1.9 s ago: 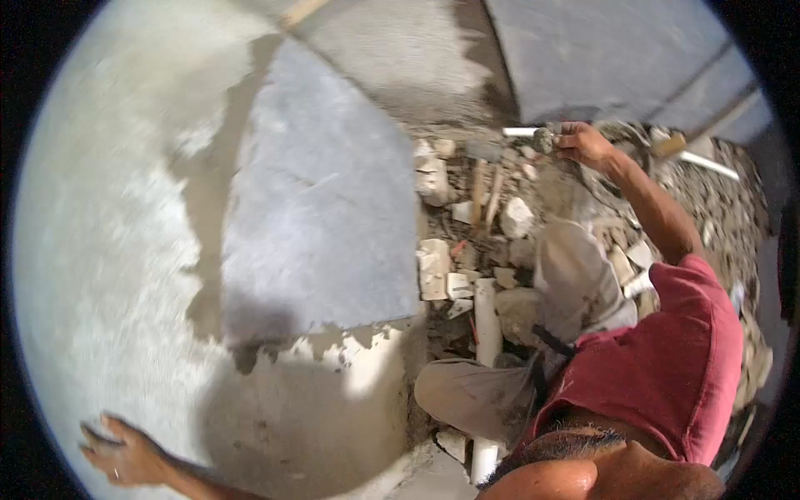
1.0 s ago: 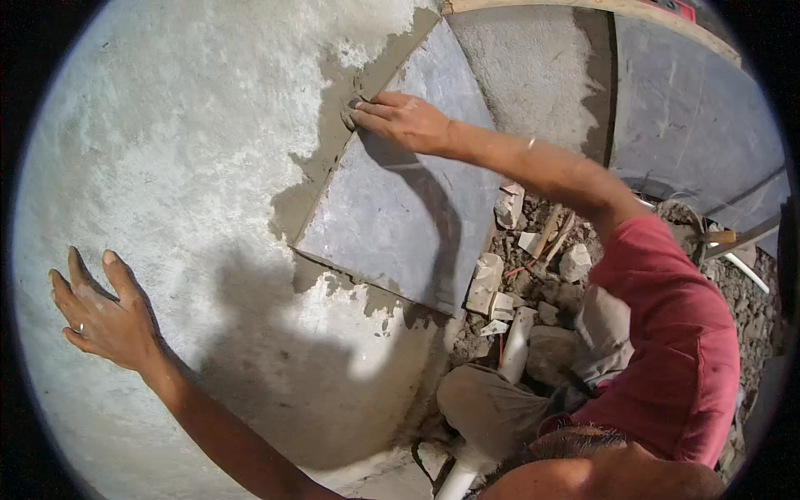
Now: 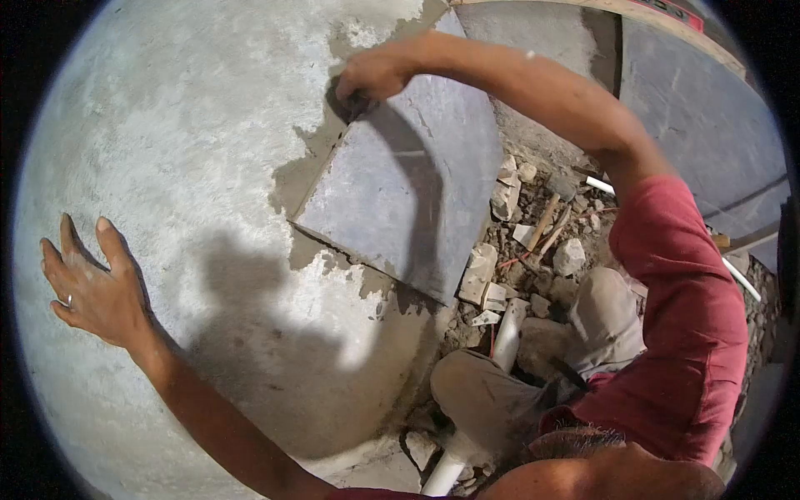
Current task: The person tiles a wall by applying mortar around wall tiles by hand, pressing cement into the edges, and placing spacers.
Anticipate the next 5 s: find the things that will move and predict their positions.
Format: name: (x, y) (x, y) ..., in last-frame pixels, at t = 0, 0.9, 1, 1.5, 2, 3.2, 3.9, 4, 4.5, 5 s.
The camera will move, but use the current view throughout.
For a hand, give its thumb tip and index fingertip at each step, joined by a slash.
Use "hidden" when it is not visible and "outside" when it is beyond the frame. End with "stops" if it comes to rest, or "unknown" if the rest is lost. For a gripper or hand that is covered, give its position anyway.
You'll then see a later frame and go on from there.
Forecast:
lump of wet gray mortar: (354, 102) (377, 80) (379, 65) (369, 85) (364, 100) (462, 16) (351, 159) (386, 116) (475, 13) (441, 27)
right hand: (365, 102)/(356, 105) (386, 72)/(377, 72) (392, 66)/(376, 62) (391, 78)/(375, 81) (388, 97)/(367, 90) (463, 21)/(461, 17) (373, 152)/(356, 145) (400, 116)/(384, 109) (479, 15)/(477, 11) (443, 31)/(436, 29)

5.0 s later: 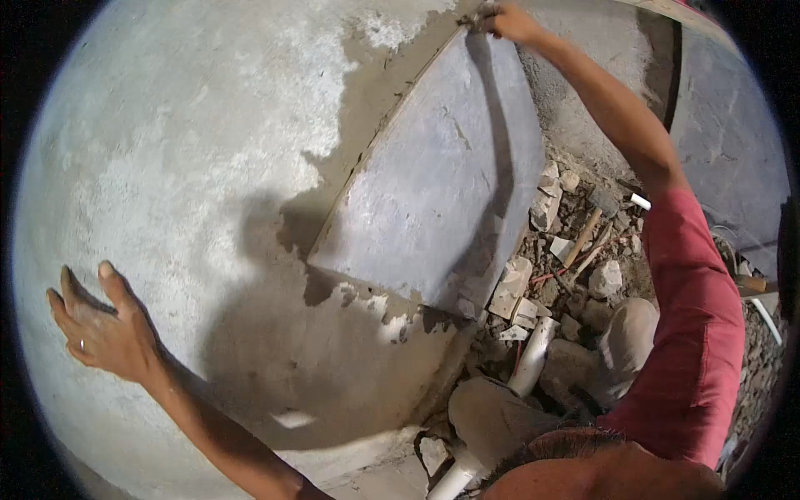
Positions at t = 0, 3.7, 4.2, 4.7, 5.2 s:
lump of wet gray mortar: (479, 20) hidden (675, 203) (338, 126) (347, 123)

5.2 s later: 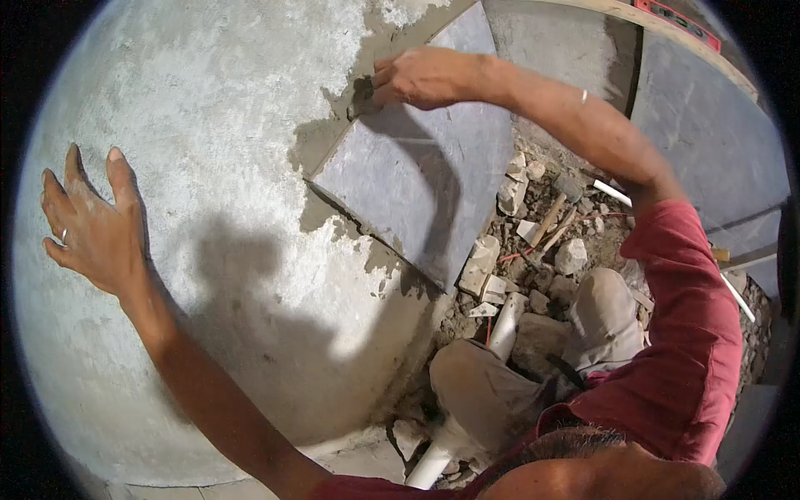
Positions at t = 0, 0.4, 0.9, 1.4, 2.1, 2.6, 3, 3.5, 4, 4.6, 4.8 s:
lump of wet gray mortar: (364, 100) (362, 98) (347, 110) (379, 73) (389, 64) (371, 87) (371, 83) (386, 69) (356, 97) (383, 74) (380, 70)
left hand: (110, 159)/(73, 151) (116, 159)/(76, 152) (121, 163)/(84, 157) (124, 164)/(89, 157) unknown
right hand: (391, 96)/(382, 95) (390, 96)/(386, 91) (370, 117)/(358, 114) (409, 78)/(392, 70) (404, 62)/(392, 60) (390, 85)/(378, 85) (395, 85)/(374, 79) (401, 60)/(388, 55) (364, 103)/(355, 105) (400, 72)/(389, 73) (391, 67)/(382, 70)

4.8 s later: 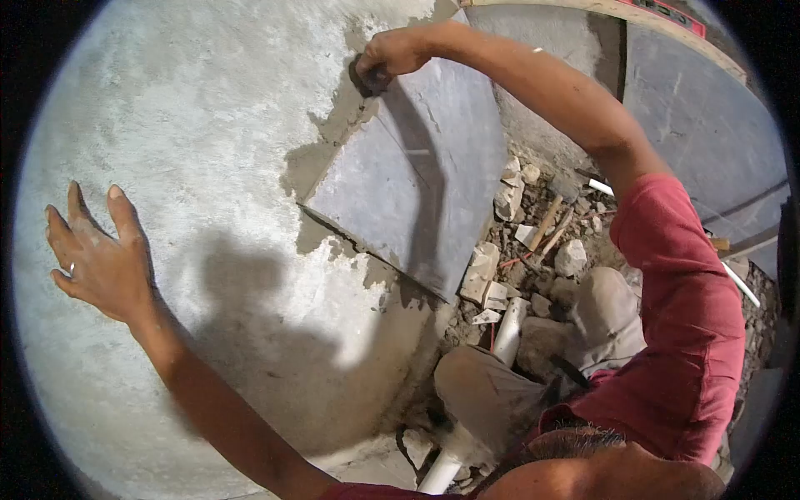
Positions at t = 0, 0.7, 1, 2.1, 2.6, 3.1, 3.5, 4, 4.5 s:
lump of wet gray mortar: (371, 80) (374, 81) (343, 108) (332, 139) (321, 152) (310, 153) (324, 131) (418, 36) (440, 18)
right hand: (382, 76)/(373, 79) (382, 77)/(370, 75) (369, 105)/(341, 99) (349, 144)/(342, 143) (343, 142)/(326, 147) (339, 156)/(321, 160) (347, 141)/(344, 137) (434, 39)/(421, 39) (448, 25)/(439, 12)

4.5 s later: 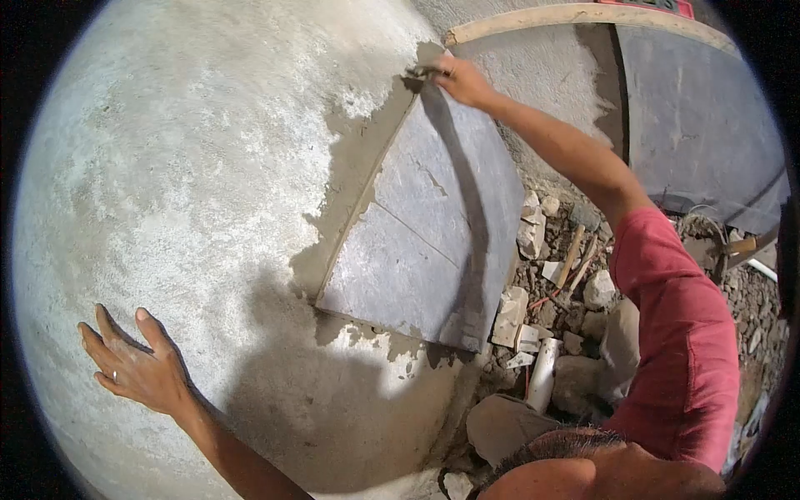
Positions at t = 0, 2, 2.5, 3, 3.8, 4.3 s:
lump of wet gray mortar: (424, 72) hidden hidden (671, 238) (402, 114) (407, 104)

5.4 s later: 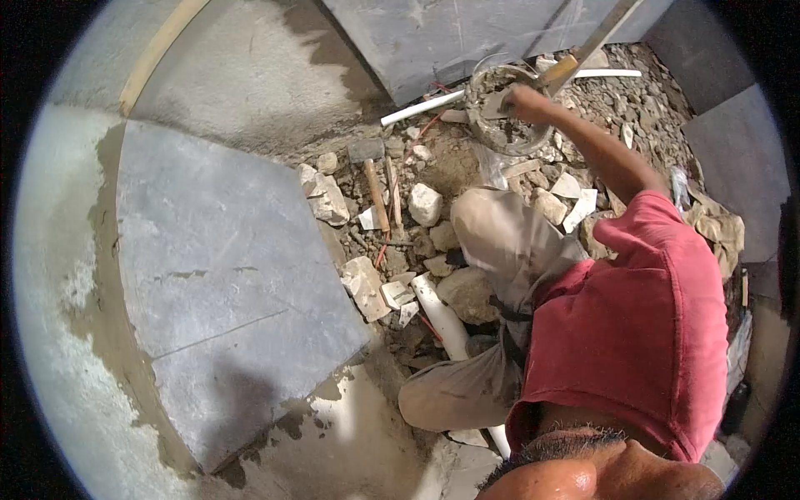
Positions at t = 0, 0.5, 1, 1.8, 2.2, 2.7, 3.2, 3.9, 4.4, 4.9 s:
lump of wet gray mortar: hidden hidden (496, 109) (107, 181) (116, 178) (111, 201) (117, 149) (114, 126) (113, 125) (110, 151)

